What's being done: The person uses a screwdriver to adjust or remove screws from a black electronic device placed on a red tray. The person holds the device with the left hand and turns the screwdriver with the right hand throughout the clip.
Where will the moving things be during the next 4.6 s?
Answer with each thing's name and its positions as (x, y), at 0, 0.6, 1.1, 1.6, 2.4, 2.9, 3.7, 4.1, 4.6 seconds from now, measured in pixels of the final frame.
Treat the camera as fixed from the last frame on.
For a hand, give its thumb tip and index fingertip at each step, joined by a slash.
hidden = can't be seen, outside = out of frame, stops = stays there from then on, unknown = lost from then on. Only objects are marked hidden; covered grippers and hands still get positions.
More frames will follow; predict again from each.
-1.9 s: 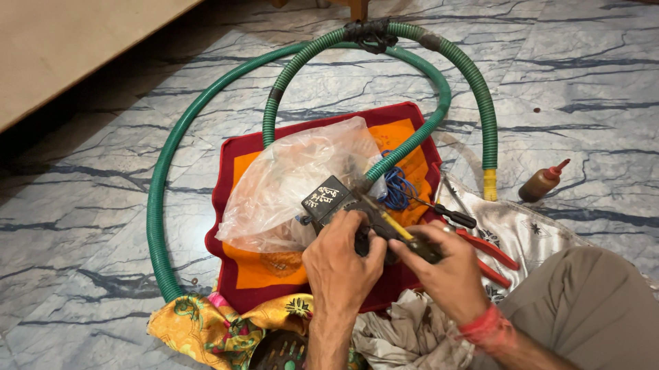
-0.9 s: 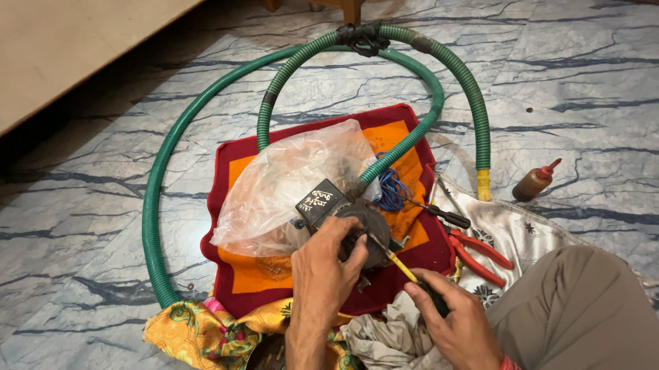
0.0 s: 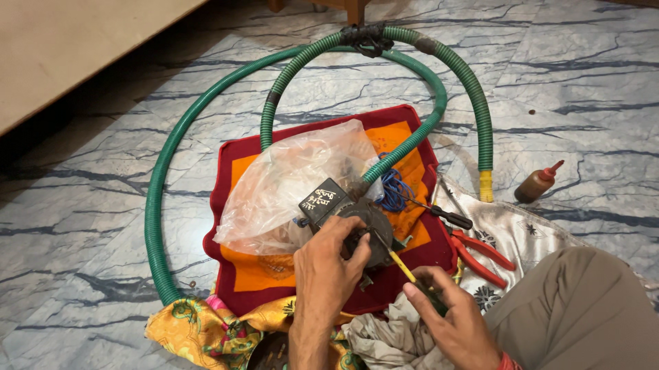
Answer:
right hand: (409, 290)/(412, 279) (411, 288)/(416, 274) (411, 287)/(417, 272) (412, 290)/(416, 267) (416, 284)/(413, 267) (437, 271)/(439, 291) (428, 270)/(418, 293) (415, 289)/(413, 281) (419, 282)/(413, 273)

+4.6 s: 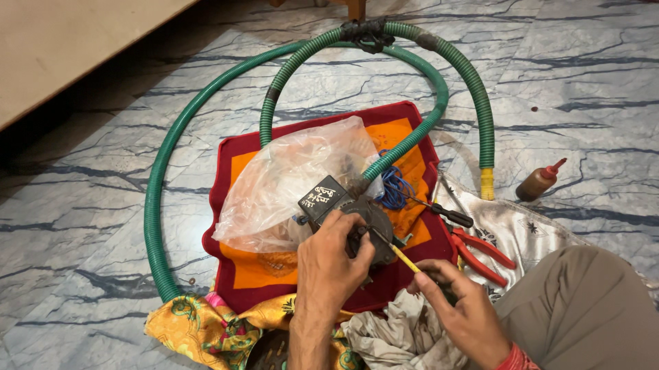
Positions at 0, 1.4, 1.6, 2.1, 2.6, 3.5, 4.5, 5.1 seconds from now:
right hand: (420, 279)/(414, 271) (415, 276)/(424, 262) (415, 276)/(424, 265) (413, 278)/(423, 265) (415, 278)/(424, 266) (415, 278)/(419, 264) (429, 264)/(413, 277) (412, 275)/(413, 265)

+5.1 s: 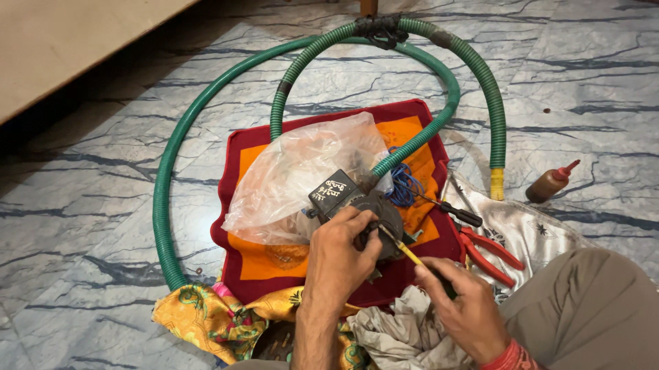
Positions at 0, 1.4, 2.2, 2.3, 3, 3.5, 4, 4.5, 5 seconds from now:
screwdriver with yellow shaft and dark green handle: (419, 263) (422, 264) (438, 276) (442, 271) (415, 219) (414, 216) (418, 216) (432, 198) (419, 237)
left hand: (374, 232)/(373, 215) (373, 232)/(370, 216) (380, 235)/(370, 207) (380, 233)/(371, 201) (374, 262)/(335, 205) (376, 257)/(345, 212) (382, 258)/(349, 210) (375, 243)/(359, 239) (387, 244)/(379, 240)
right hand: (420, 272)/(422, 262) (436, 269)/(431, 276) (422, 285)/(440, 281) (424, 280)/(444, 270) (393, 231)/(412, 219) (394, 226)/(415, 217) (396, 226)/(417, 215) (406, 210)/(424, 201) (393, 257)/(414, 245)

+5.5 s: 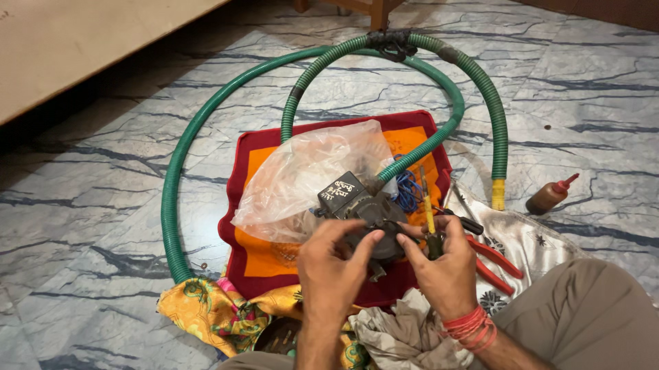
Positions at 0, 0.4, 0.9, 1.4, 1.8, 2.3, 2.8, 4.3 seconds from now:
screwdriver with yellow shaft and dark green handle: (430, 223) (429, 221) (429, 214) (427, 213) (438, 273) (426, 267) stops
left hand: (377, 235)/(360, 222) (386, 241)/(366, 207) (383, 231)/(371, 219) (381, 231)/(371, 220) (381, 229)/(372, 218) stops
right hand: (403, 235)/(425, 224) (403, 234)/(423, 221) (403, 230)/(418, 215) (402, 229)/(417, 212) (432, 279)/(436, 271) (422, 276)/(429, 262) stops

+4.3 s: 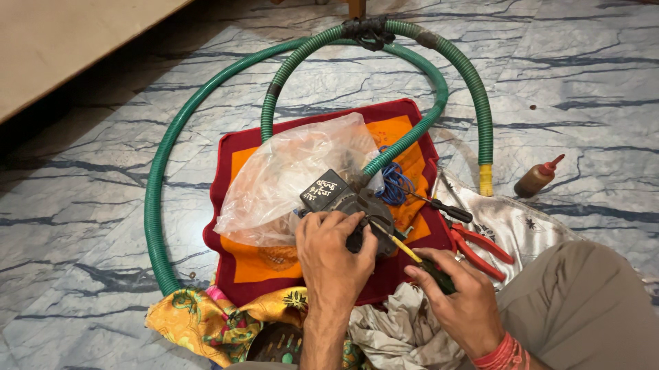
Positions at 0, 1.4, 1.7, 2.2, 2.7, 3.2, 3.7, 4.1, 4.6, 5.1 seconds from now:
right hand: (411, 270)/(418, 251) (419, 265)/(420, 252) (413, 260)/(415, 256) (419, 278)/(427, 263) (419, 275)/(427, 260) stops

